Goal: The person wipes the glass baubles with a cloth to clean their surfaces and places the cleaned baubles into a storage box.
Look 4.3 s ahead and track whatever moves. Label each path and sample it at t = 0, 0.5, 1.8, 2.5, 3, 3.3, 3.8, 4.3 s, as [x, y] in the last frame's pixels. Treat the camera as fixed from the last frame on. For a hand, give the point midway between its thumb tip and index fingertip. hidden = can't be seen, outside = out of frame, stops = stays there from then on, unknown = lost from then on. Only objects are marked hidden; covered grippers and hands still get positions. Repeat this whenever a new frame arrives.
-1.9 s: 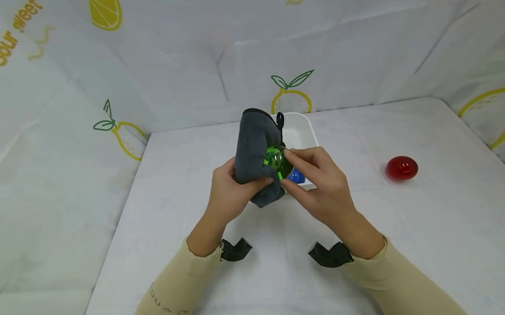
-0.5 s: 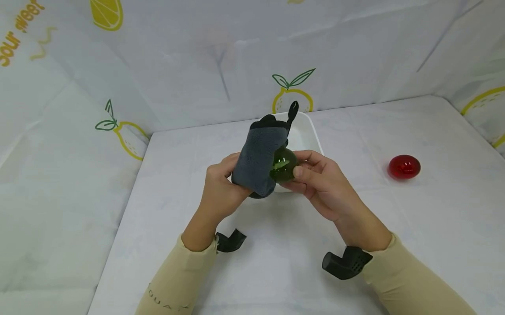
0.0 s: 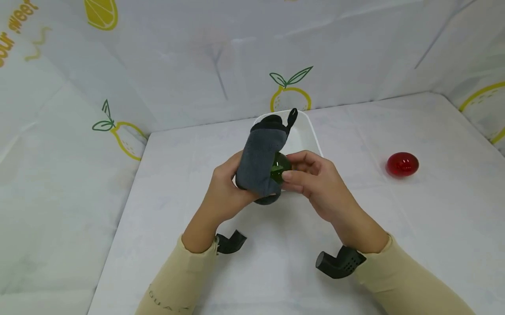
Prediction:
dark grey cloth: [261, 157] [256, 156] [251, 152] [250, 151] [250, 151] [251, 151] [255, 148] [251, 149]
left hand: [271, 172] [267, 175] [263, 170] [260, 171] [258, 172] [260, 173] [269, 167] [261, 171]

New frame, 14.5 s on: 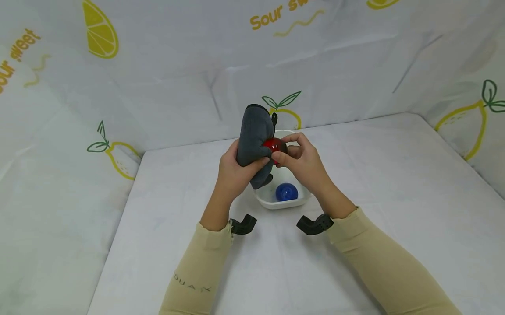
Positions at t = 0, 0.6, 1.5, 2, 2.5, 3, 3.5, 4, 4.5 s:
left hand: [266, 147] [274, 158] [271, 152] [271, 155] [271, 155] [273, 153] [274, 153] [273, 151] [268, 149]

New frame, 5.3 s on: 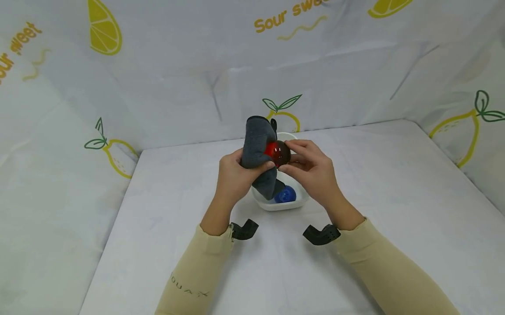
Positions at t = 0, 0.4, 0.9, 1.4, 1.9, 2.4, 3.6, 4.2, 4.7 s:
red glass bauble: [278, 153] [276, 154] [275, 152] [275, 151] [272, 150] [272, 153] [275, 156] [276, 164] [282, 155]
right hand: [290, 157] [285, 160] [286, 156] [288, 157] [284, 155] [282, 161] [286, 157] [278, 167] [288, 157]

